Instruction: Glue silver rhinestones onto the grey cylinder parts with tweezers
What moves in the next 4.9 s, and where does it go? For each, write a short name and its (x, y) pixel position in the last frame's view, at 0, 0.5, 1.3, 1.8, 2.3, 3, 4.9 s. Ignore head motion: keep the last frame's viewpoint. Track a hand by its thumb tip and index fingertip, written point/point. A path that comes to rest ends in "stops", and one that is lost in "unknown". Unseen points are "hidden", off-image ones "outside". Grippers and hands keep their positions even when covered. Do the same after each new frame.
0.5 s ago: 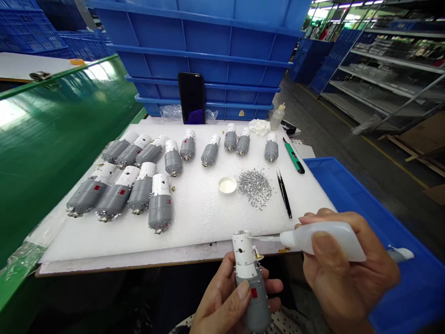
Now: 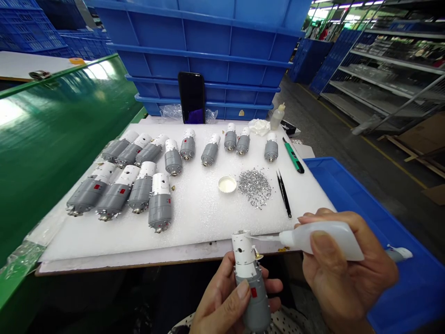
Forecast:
right hand: (311, 226)/(301, 229) (312, 229)/(302, 230) (314, 231)/(305, 229) (312, 228)/(304, 230) (311, 228)/(303, 227) (322, 232)/(313, 231) (320, 229)/(308, 229)

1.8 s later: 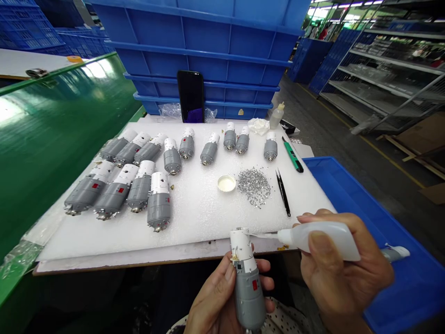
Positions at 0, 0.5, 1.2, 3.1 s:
right hand: (310, 227)/(302, 229) (309, 227)/(301, 226) (320, 231)/(311, 230) (318, 228)/(307, 228)

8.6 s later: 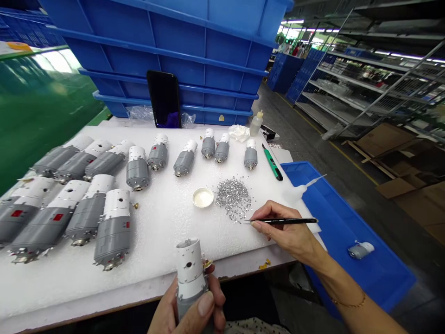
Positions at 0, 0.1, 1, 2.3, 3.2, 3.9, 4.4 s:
grey and white cylinder part: hidden hidden (197, 281) (193, 276) (190, 279) (184, 288) (181, 290)
black tweezers: (282, 221) (284, 221) (284, 229) (287, 289) (281, 280) (223, 188) (257, 230)
right hand: (253, 223)/(255, 224) (252, 222)/(256, 224) (251, 228)/(258, 231) (237, 284)/(240, 291) (234, 277)/(243, 289) (200, 194)/(208, 199) (213, 223)/(225, 234)

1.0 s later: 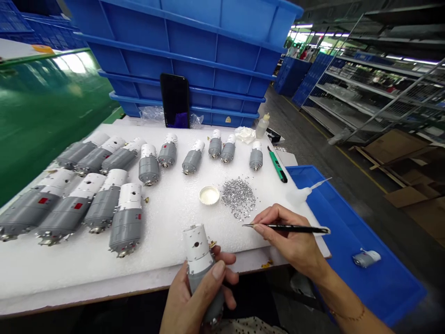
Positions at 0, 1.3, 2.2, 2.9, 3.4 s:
grey and white cylinder part: (202, 272) (200, 266) (197, 268) (190, 278) (189, 278)
black tweezers: (288, 228) (289, 280) (284, 272) (228, 186) (262, 224)
left hand: (225, 255)/(220, 252) (220, 252)/(221, 255) (219, 253)/(220, 258) (191, 258)/(208, 260) (186, 260)/(206, 254)
right hand: (255, 225)/(262, 229) (241, 275)/(245, 280) (239, 268)/(248, 278) (206, 191)/(214, 197) (220, 216)/(231, 227)

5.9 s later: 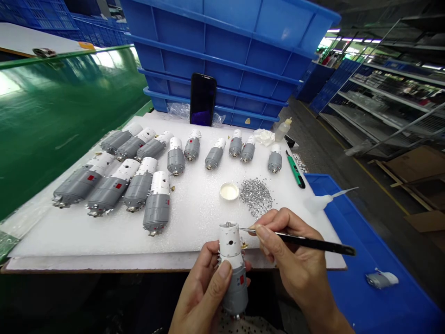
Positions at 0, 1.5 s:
grey and white cylinder part: (232, 268) (211, 262)
black tweezers: (298, 240) (288, 219)
left hand: (229, 257)/(227, 243) (236, 253)/(222, 235)
right hand: (260, 228)/(264, 240) (259, 208)/(263, 217)

